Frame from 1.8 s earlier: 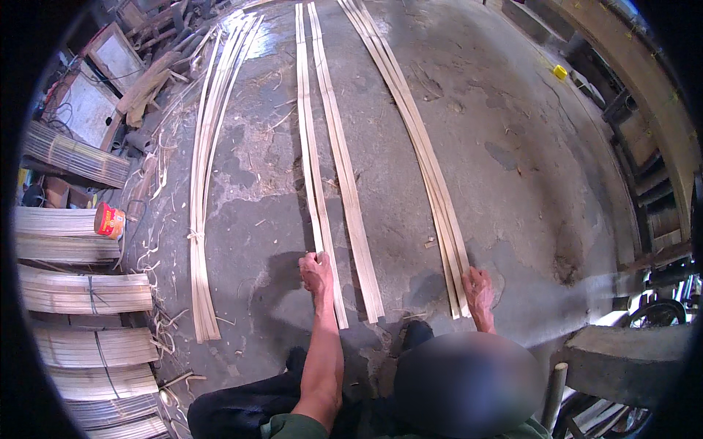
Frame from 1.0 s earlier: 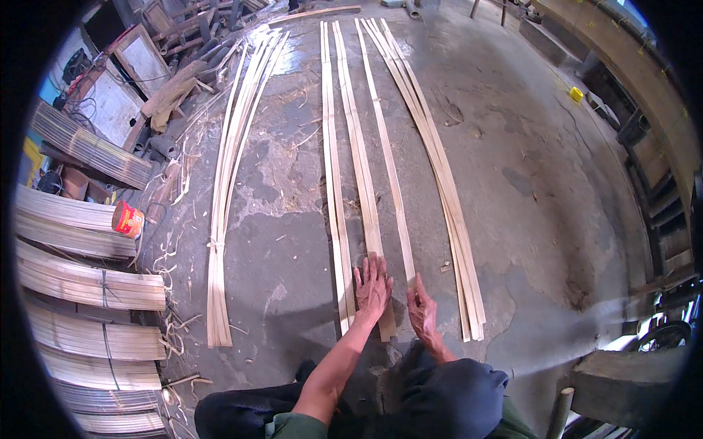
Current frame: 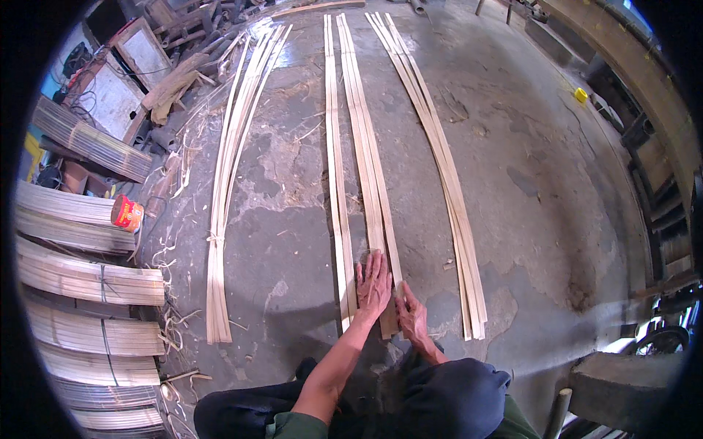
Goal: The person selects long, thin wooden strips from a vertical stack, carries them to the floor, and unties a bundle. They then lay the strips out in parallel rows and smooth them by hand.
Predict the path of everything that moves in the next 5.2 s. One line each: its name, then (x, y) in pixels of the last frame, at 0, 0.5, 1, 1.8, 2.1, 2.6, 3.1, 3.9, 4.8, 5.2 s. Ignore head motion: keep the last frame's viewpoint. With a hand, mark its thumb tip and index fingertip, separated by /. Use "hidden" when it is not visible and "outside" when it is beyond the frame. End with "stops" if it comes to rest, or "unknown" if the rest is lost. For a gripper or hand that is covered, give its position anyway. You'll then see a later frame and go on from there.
long thin wooden strip: (377, 162) (380, 187) (385, 189) (379, 168) (381, 179) (380, 172) stops
long thin wooden strip: hidden hidden hidden hidden hidden hidden (450, 170) (389, 169) (365, 166) (350, 166)
right hand: (398, 299)/(405, 284) (396, 297)/(401, 281) (394, 295)/(399, 279) (396, 297)/(400, 280) (395, 297)/(399, 279) (416, 294)/(421, 278) (476, 294)/(485, 286) (408, 302)/(416, 288) (380, 294)/(386, 276) (367, 309)/(372, 290)

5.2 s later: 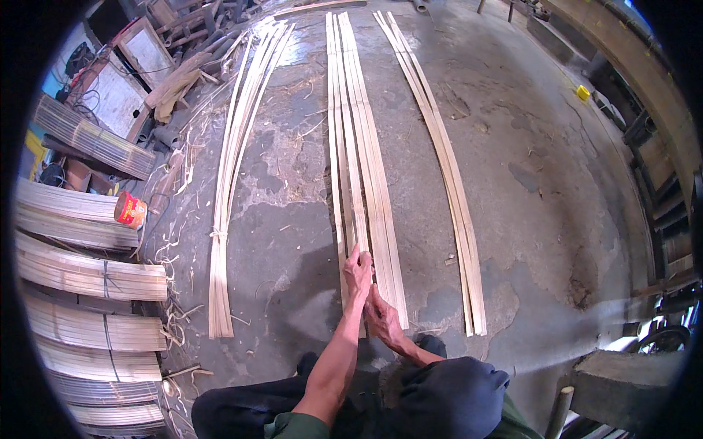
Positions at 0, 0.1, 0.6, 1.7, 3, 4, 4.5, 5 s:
long thin wooden strip: hidden hidden hidden hidden (453, 168) (390, 167) (393, 180) (393, 178)
left hand: (367, 254)/(361, 244) (367, 255)/(362, 245) (372, 256)/(360, 247) (371, 260)/(359, 248) (398, 276)/(388, 253) (395, 274)/(390, 254) (394, 274)/(389, 253) (400, 276)/(397, 256)
right hand: (368, 304)/(374, 285) (368, 307)/(375, 285) (369, 309)/(379, 284) (372, 311)/(378, 285) (466, 302)/(476, 291) (403, 288)/(409, 271) (405, 290)/(409, 273) (411, 292)/(415, 279)

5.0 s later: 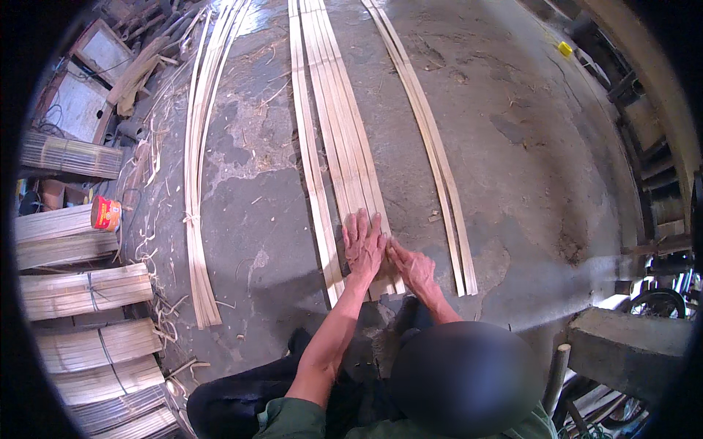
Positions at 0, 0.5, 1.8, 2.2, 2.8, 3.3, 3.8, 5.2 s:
long thin wooden strip: (362, 133) (347, 112) stops
long thin wooden strip: hidden (427, 108) (425, 104) (376, 86) (388, 99) (355, 111) (367, 107) (389, 89)
left hand: (382, 237)/(377, 216) (389, 237)/(378, 214) (391, 239)/(381, 218) (377, 201)/(358, 179) (255, 28)/(254, 34) (393, 203)/(397, 203) (408, 210)/(412, 210) outside
right hand: (395, 253)/(399, 239) (456, 260)/(462, 249) (445, 251)/(454, 233) (418, 249)/(421, 233) (410, 238)/(408, 221) (401, 266)/(397, 255) (414, 252)/(414, 239) (447, 193)/(447, 181)

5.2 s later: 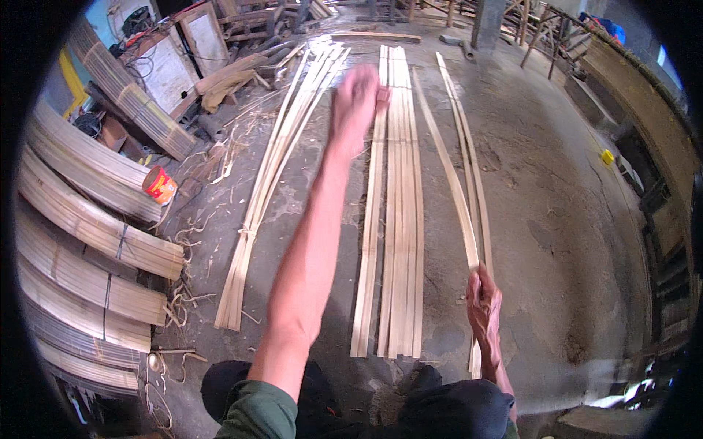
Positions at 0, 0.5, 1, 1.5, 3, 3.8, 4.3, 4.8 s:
long thin wooden strip: (455, 187) (432, 157) (346, 246) (357, 259) (356, 238) (427, 208) (412, 205) (459, 194)
left hand: (382, 73)/(382, 74) (297, 132)/(325, 134) (274, 185)/(286, 183) (288, 186)/(297, 189) (297, 178)/(304, 177) (450, 311)/(463, 315) (437, 289)/(440, 288) (466, 244)/(472, 238)
right hand: (478, 279)/(480, 270) (520, 300)/(507, 294) (498, 345)/(486, 353) (495, 339)/(499, 347) (489, 362)/(495, 370) (433, 229)/(430, 233) (455, 342)/(453, 341) (449, 345)/(446, 339)

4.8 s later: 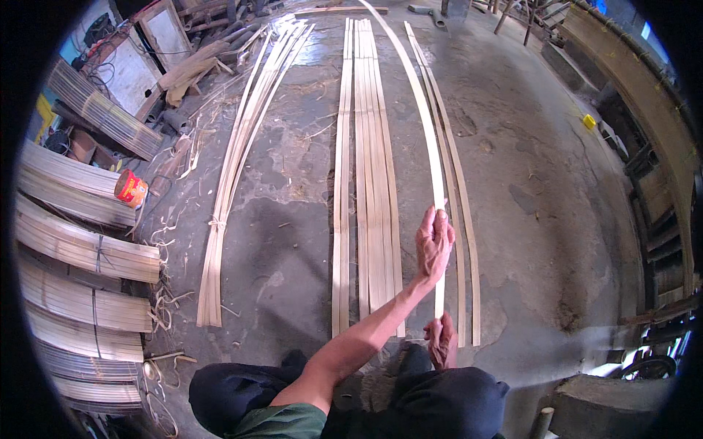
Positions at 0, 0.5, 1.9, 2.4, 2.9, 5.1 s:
long thin wooden strip: (434, 159) (418, 165) (406, 185) (406, 186) (406, 178) (399, 169)
left hand: (444, 212)/(451, 206) (409, 245)/(409, 244) (399, 282)/(396, 260) (403, 283)/(405, 262) (403, 284)/(401, 263) (372, 230)/(359, 217)
right hand: (438, 321)/(434, 315) (427, 303)/(439, 287) (406, 306)/(413, 292) (405, 309)/(414, 293) (404, 309)/(412, 293) (411, 303)/(417, 291)

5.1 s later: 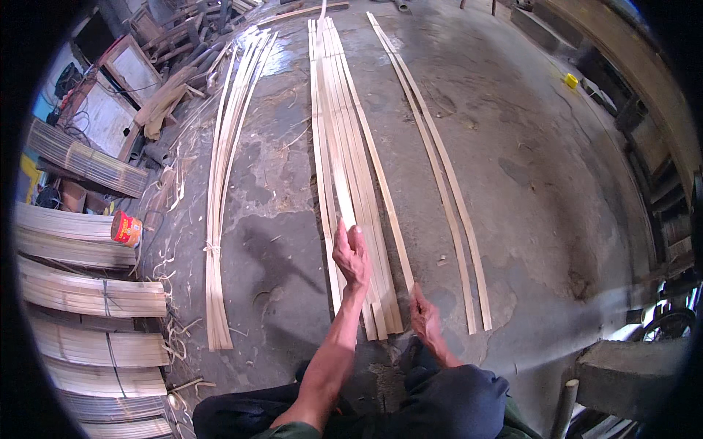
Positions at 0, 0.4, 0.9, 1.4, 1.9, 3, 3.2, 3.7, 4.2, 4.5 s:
long thin wooden strip: (338, 162) (341, 162) (340, 170) (354, 169) (375, 168) (374, 175) (377, 179) (372, 186) (367, 173) (367, 173)
long thin wooden strip: (377, 165) (379, 164) (378, 172) (396, 169) (394, 175) (394, 175) (394, 175) (394, 175) (394, 175) (394, 161)
left hand: (360, 231)/(345, 220) (360, 249)/(348, 240) (362, 254)/(350, 246) (374, 243)/(359, 232) (399, 258)/(385, 245) (392, 274)/(383, 255) (392, 275)/(383, 254) (390, 274)/(382, 254) (396, 276)/(389, 256) (402, 276)/(394, 255)
right hand: (413, 297)/(418, 284) (404, 303)/(408, 289) (403, 304)/(406, 286) (432, 291)/(437, 276) (408, 302)/(404, 291) (406, 303)/(412, 283) (409, 306)/(413, 283) (405, 305)/(409, 283) (412, 297)/(420, 278) (435, 279)/(440, 267)

